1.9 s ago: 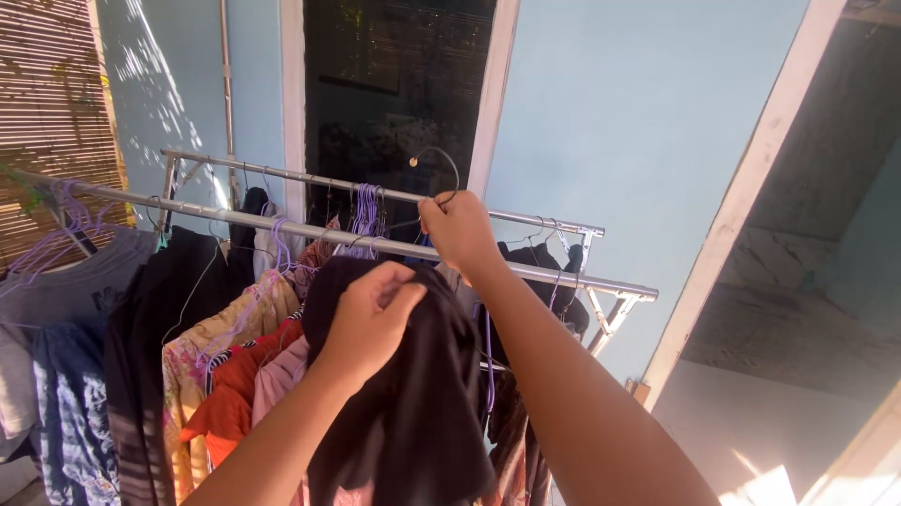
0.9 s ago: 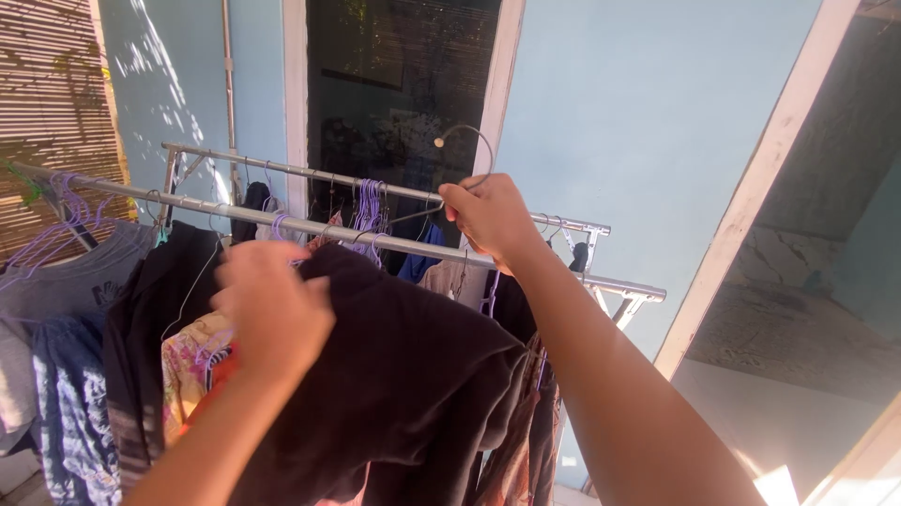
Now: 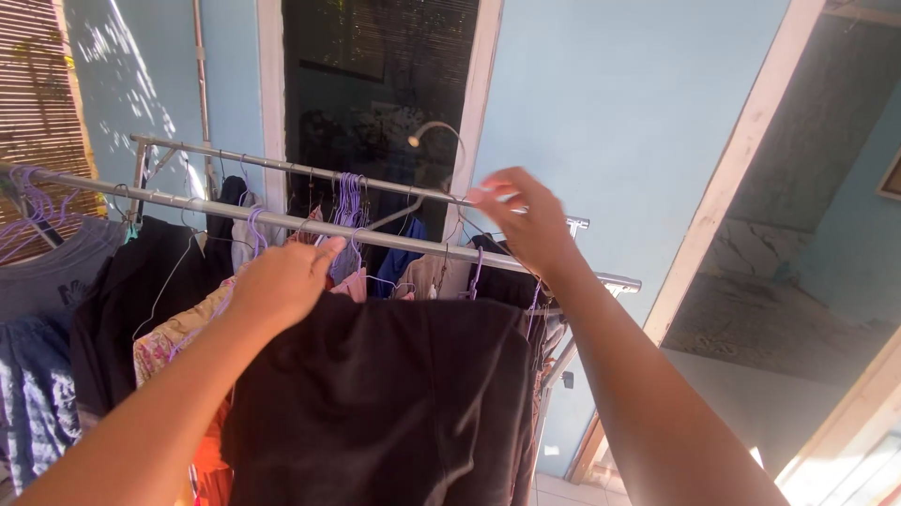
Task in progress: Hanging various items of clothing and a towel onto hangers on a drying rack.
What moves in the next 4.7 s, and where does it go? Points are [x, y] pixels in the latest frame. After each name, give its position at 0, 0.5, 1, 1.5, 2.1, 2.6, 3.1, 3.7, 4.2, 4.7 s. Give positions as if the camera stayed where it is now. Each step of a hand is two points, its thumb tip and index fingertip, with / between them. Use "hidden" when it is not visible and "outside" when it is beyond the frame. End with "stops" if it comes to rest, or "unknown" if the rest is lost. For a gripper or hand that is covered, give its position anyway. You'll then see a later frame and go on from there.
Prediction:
black shorts: [380, 401] [320, 358] [294, 387] [322, 401] [308, 368] [311, 382] [315, 391] [307, 426] [367, 405] [377, 406]
metal wire hanger: [436, 239] [347, 212] [309, 230] [331, 257] [306, 223] [332, 249] [349, 259] [358, 294] [361, 282] [388, 280]
left hand: [337, 247]/[324, 267] [240, 224]/[208, 258] [183, 250]/[163, 286] [209, 284]/[191, 309] [189, 243]/[169, 276] [215, 269]/[208, 276] [233, 281]/[239, 271] [255, 279]/[236, 301] [312, 333]/[280, 336] [328, 305]/[326, 305]
right hand: [474, 193]/[486, 209] [442, 265]/[432, 277] [408, 295]/[392, 309] [378, 280]/[366, 299] [426, 279]/[432, 283] [435, 284]/[455, 297] [442, 277]/[445, 292] [360, 294]/[393, 286] [347, 245]/[362, 277] [381, 234]/[386, 254]

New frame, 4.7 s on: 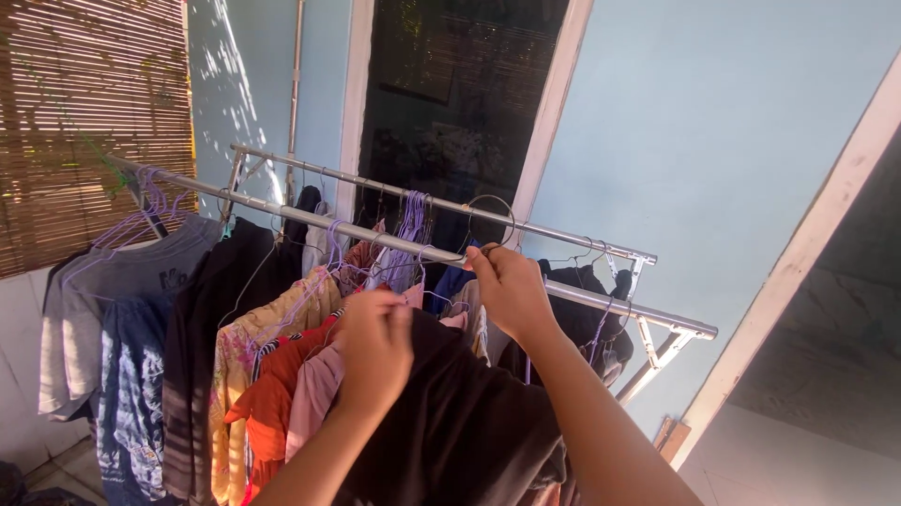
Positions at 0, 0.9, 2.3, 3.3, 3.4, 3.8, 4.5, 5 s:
black shorts: [450, 422] [428, 435] [413, 415] [427, 418] [423, 408] [406, 384] [453, 409] [412, 411]
metal wire hanger: [472, 295] [477, 308] [486, 298] [501, 287] [484, 293] [498, 278] [493, 282] [449, 284]
left hand: [411, 313]/[408, 313] [388, 330]/[404, 325] [314, 303]/[337, 313] [334, 314]/[354, 310] [342, 289]/[361, 292] [307, 251]/[324, 247] [419, 320]/[407, 287] [499, 299]/[482, 308]
right hand: [471, 249]/[470, 269] [457, 275]/[466, 287] [481, 259]/[492, 270] [511, 223]/[510, 247] [510, 232]/[507, 252] [497, 217]/[500, 238] [485, 225]/[493, 247] [435, 228]/[445, 249]

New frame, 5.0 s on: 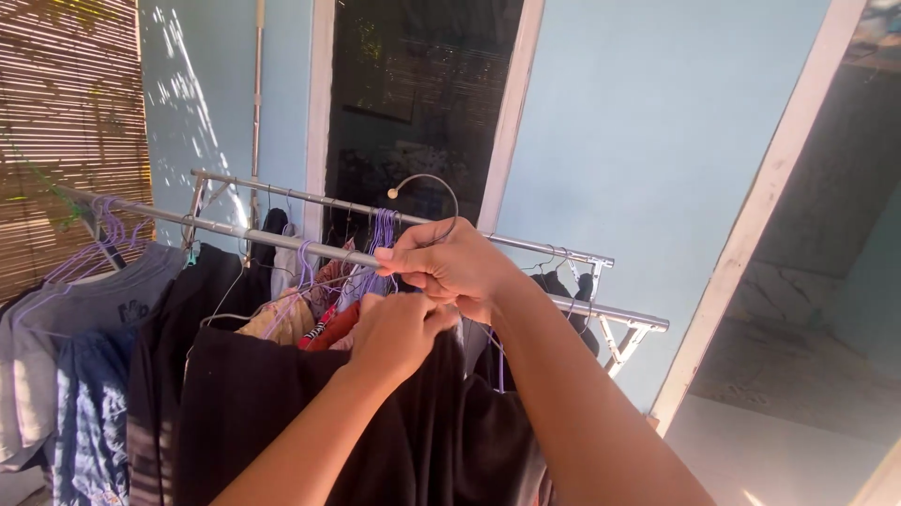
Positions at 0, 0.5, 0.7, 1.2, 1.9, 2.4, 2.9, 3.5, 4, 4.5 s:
black shorts: [373, 429] [345, 425] [410, 458] [419, 457] [413, 438] [380, 436] [416, 456] [389, 391] [407, 395] [394, 408]
metal wire hanger: [401, 302] [402, 302] [432, 324] [473, 333] [454, 327] [380, 318] [437, 377] [431, 342] [444, 354] [435, 345]
left hand: [455, 313]/[440, 322] [502, 406]/[503, 397] [463, 406]/[454, 384] [381, 392]/[367, 371] [391, 315]/[386, 311] [314, 311]/[314, 305] [397, 356]/[401, 345] [382, 292]/[390, 268] [399, 324]/[413, 299] [399, 337]/[410, 311]
right hand: [385, 250]/[396, 269] [377, 260]/[386, 280] [416, 277]/[424, 293] [455, 291]/[461, 308] [501, 380]/[491, 363] [461, 400]/[460, 377] [430, 354]/[445, 394] [434, 308]/[429, 323] [450, 328]/[444, 339] [429, 345]/[446, 336]

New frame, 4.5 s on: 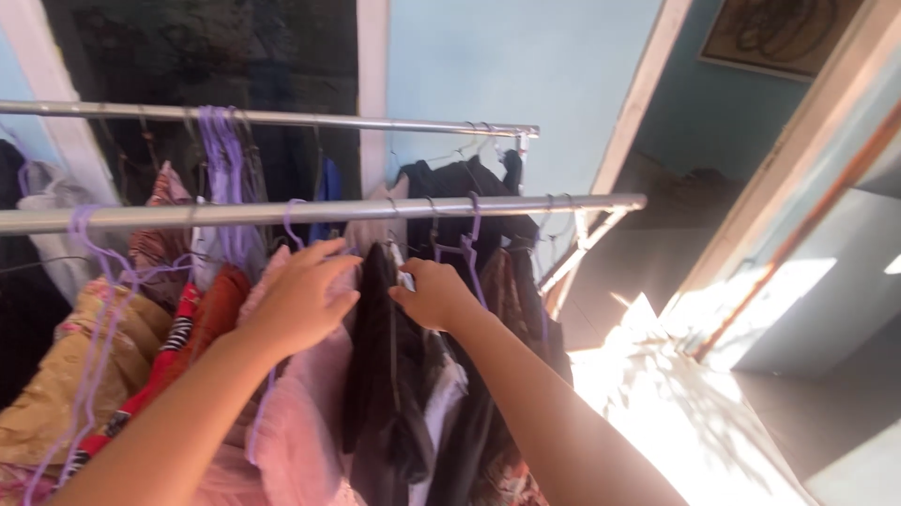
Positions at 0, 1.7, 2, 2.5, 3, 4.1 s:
long black garment: hidden [569, 460] [569, 460] [559, 485] [559, 495] [683, 349]
right hand: [393, 292]/[406, 272] outside outside/[584, 500] [580, 504]/[568, 479] outside [734, 344]/[678, 304]

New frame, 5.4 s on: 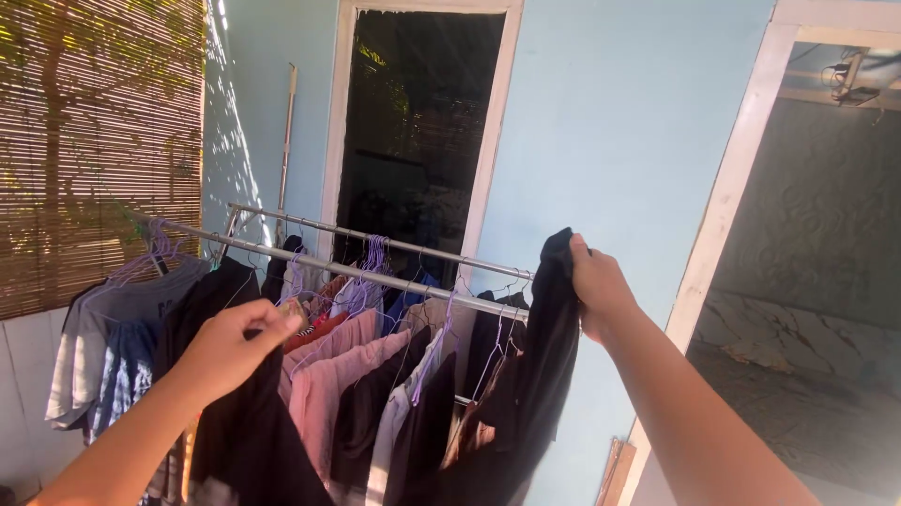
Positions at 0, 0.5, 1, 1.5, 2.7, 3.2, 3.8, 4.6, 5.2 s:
long black garment: [486, 457] [439, 374] [382, 388] [412, 335] [295, 366] [201, 253] [236, 199] [325, 295] [327, 294]
left hand: [304, 329]/[290, 342] [441, 354]/[435, 332] [406, 279]/[403, 272] [388, 419]/[375, 387] [274, 363]/[291, 360] [217, 197]/[218, 176] [244, 124]/[249, 119] [345, 274]/[330, 260] [347, 272]/[333, 260]
right hand: [574, 238]/[549, 256] [493, 220]/[495, 205] [445, 320]/[450, 291] [471, 185]/[470, 164] [360, 252]/[358, 244] [242, 268]/[242, 289] [308, 183]/[304, 187] [397, 303]/[404, 308] [366, 288]/[371, 285]

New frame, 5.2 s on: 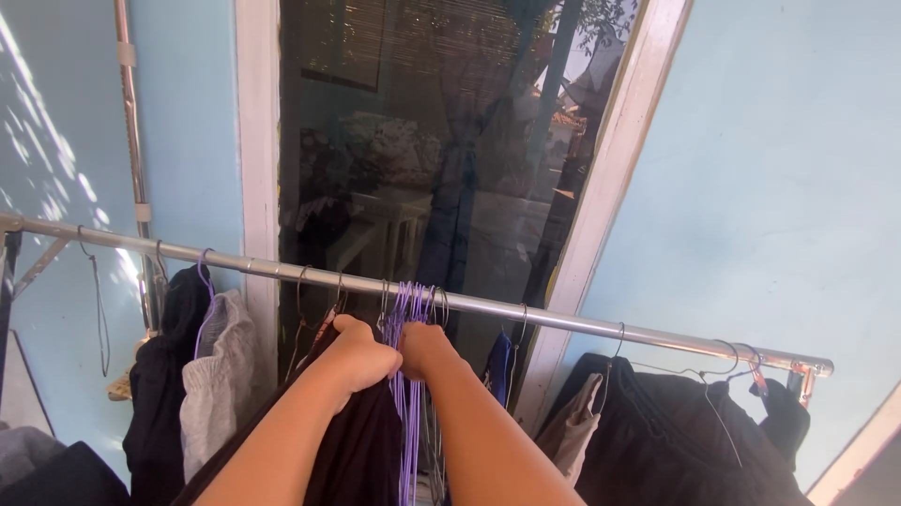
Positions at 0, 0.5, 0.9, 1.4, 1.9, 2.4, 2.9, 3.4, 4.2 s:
long black garment: [355, 443] [356, 441] [352, 439] [359, 439] [357, 439] [329, 414] [264, 485] hidden hidden
purple hanger: hidden hidden [445, 398] [432, 389] [464, 368] [534, 365] [524, 469] hidden hidden
left hand: [387, 366]/[333, 323] [387, 367]/[334, 330] [387, 369]/[334, 330] [392, 365]/[347, 332] [406, 339]/[353, 314] [373, 248]/[293, 234] [320, 273]/[320, 236] unknown
right hand: [402, 358]/[406, 346] [430, 385]/[430, 386] [453, 373]/[455, 380] [427, 366]/[427, 374] [446, 322]/[442, 336] [505, 307]/[507, 317] [410, 293]/[421, 337] unknown

